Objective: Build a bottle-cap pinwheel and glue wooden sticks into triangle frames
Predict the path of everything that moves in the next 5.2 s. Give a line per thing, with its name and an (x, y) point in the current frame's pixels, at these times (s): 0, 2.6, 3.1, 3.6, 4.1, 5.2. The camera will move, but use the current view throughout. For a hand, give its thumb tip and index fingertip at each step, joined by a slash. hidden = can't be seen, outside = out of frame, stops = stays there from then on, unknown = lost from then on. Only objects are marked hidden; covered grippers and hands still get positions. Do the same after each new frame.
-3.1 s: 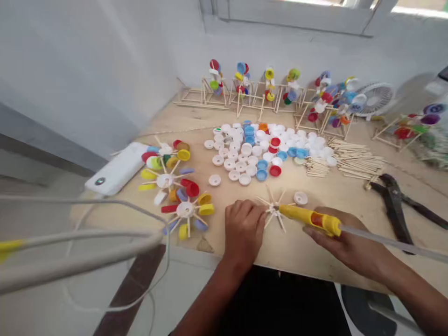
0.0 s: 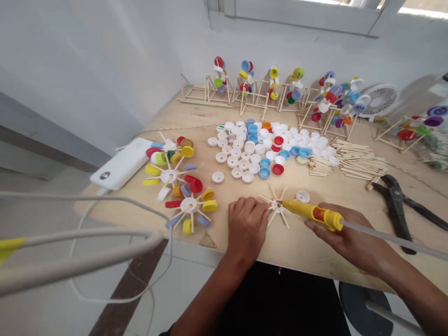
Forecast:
yellow hot glue gun: (316, 214) hidden (424, 214) (414, 215) (424, 221) (424, 221)
white bottle cap with hole: (302, 196) (302, 196) (302, 196) (302, 196) (302, 196) (282, 204)

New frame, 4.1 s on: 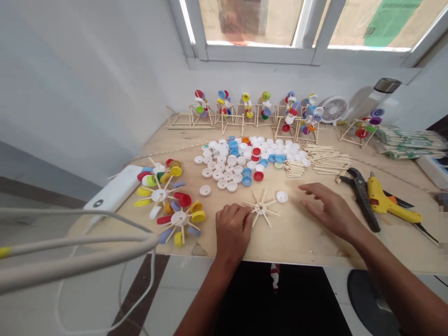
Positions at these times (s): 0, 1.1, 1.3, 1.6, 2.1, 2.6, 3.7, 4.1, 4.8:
wheel hub with bare wooden spokes: (260, 208) (260, 208) (260, 208) (260, 208) (260, 208) (259, 208) (260, 217) (264, 223) (265, 228)
white bottle cap with hole: (281, 196) (262, 204) (261, 205) (261, 205) (261, 205) (260, 204) (265, 216) (274, 224) (274, 229)
left hand: (249, 214)/(253, 213) (249, 214)/(253, 213) (249, 214)/(253, 213) (249, 214)/(253, 213) (249, 214)/(253, 213) (249, 214)/(253, 213) (246, 217)/(251, 212) (262, 227)/(265, 217) (265, 232)/(264, 221)
right hand: (304, 203)/(299, 190) (262, 211)/(258, 203) (261, 211)/(260, 204) (260, 210)/(261, 204) (260, 211)/(261, 204) (259, 209)/(261, 204) (266, 223)/(264, 210) (279, 233)/(272, 217) (280, 237)/(270, 222)

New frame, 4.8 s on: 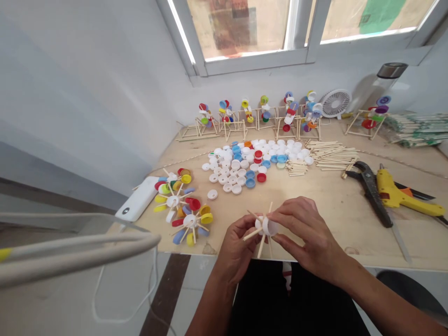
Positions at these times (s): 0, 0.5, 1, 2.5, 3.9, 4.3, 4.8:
wheel hub with bare wooden spokes: (262, 225) (261, 225) (261, 222) (240, 222) (229, 237) (215, 242) (219, 240)
white bottle cap with hole: (271, 226) (269, 224) (269, 222) (241, 227) (229, 245) (215, 250) (219, 248)
left hand: (263, 230)/(264, 220) (263, 229)/(262, 219) (264, 225)/(264, 216) (243, 230)/(240, 223) (227, 249)/(227, 235) (213, 253)/(213, 239) (216, 251)/(216, 235)
right hand: (276, 234)/(265, 220) (275, 232)/(265, 219) (275, 230)/(265, 216) (251, 185)/(247, 179) (265, 193)/(258, 189) (213, 186)/(207, 174) (222, 204)/(224, 206)

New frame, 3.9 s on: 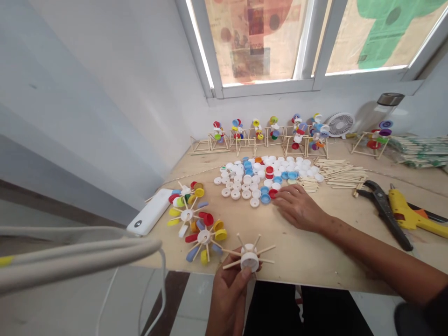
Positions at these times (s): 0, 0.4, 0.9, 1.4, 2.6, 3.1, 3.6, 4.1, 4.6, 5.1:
wheel hub with bare wooden spokes: (249, 255) (235, 260) (240, 258) (256, 226) (263, 205) (269, 208) (269, 201) (251, 205) (239, 204) (256, 204)
white bottle cap with hole: (249, 263) (236, 268) (240, 266) (257, 231) (263, 207) (270, 210) (269, 203) (250, 207) (239, 206) (256, 206)
left hand: (249, 267)/(245, 252) (236, 271)/(232, 256) (240, 269)/(235, 252) (259, 235)/(253, 228) (266, 210)/(257, 203) (273, 214)/(264, 206) (271, 205)/(267, 201) (252, 209)/(249, 204) (240, 206)/(238, 205) (255, 207)/(256, 203)
right hand: (280, 209)/(272, 205) (227, 201)/(221, 189) (237, 220)/(237, 221) (280, 219)/(276, 220) unknown

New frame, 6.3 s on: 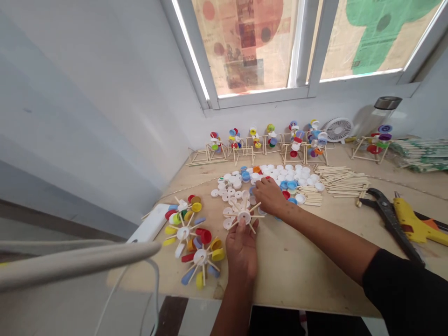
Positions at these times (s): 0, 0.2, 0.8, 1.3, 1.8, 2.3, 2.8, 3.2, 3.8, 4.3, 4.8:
right hand: (258, 196)/(256, 197) (266, 206)/(266, 205) (247, 180)/(247, 172) (252, 188)/(250, 184) (242, 172)/(241, 165) (241, 175)/(240, 169) stops

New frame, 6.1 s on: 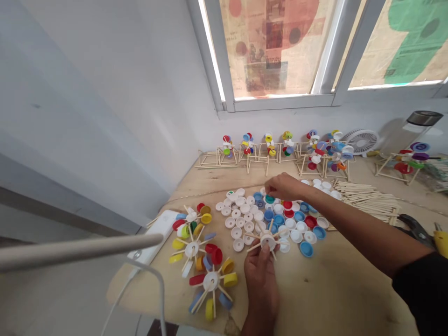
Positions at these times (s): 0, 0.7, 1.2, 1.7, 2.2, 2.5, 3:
teal green bottle cap: (270, 199) (304, 226) stops
blue printed bottle cap: hidden (270, 185) (278, 191) (287, 198) (298, 207) (296, 238) (296, 238)
right hand: (271, 193)/(270, 196) (274, 187)/(276, 185) (267, 186)/(267, 180) (264, 185)/(266, 179) (295, 212)/(291, 209) (277, 192)/(275, 188) (262, 176)/(265, 171)

